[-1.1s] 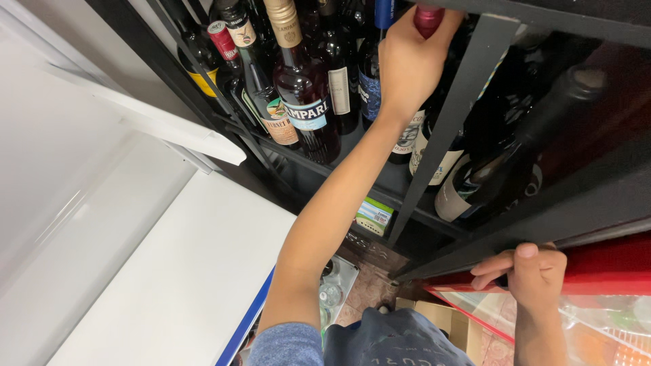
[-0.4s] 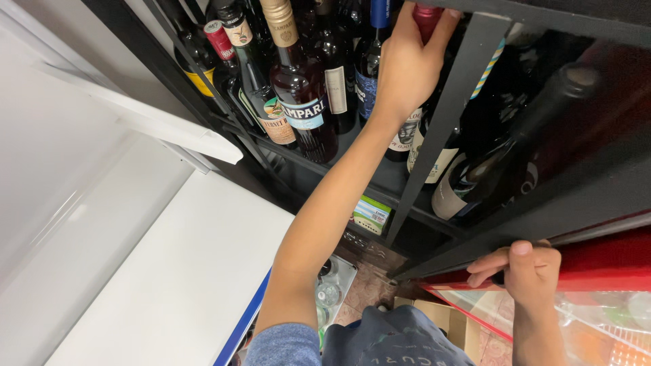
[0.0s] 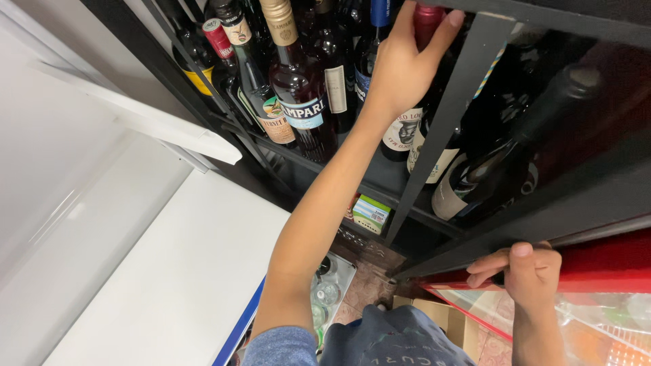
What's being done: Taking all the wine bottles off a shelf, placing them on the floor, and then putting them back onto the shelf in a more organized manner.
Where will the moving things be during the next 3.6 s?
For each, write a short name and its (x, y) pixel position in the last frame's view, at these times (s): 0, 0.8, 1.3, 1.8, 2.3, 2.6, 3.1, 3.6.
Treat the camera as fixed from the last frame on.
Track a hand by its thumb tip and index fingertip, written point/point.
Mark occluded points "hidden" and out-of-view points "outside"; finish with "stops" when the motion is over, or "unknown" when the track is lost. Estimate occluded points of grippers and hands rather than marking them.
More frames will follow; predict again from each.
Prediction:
white shelf panel with blue edge: (179, 285) (179, 285) (179, 285) (179, 285) outside outside outside outside
left hand: (454, 25)/(442, 15) (321, 287)/(332, 288) outside outside outside outside outside outside
right hand: (521, 248)/(476, 274) (367, 288)/(365, 312) (283, 322)/(287, 340) outside outside outside outside outside

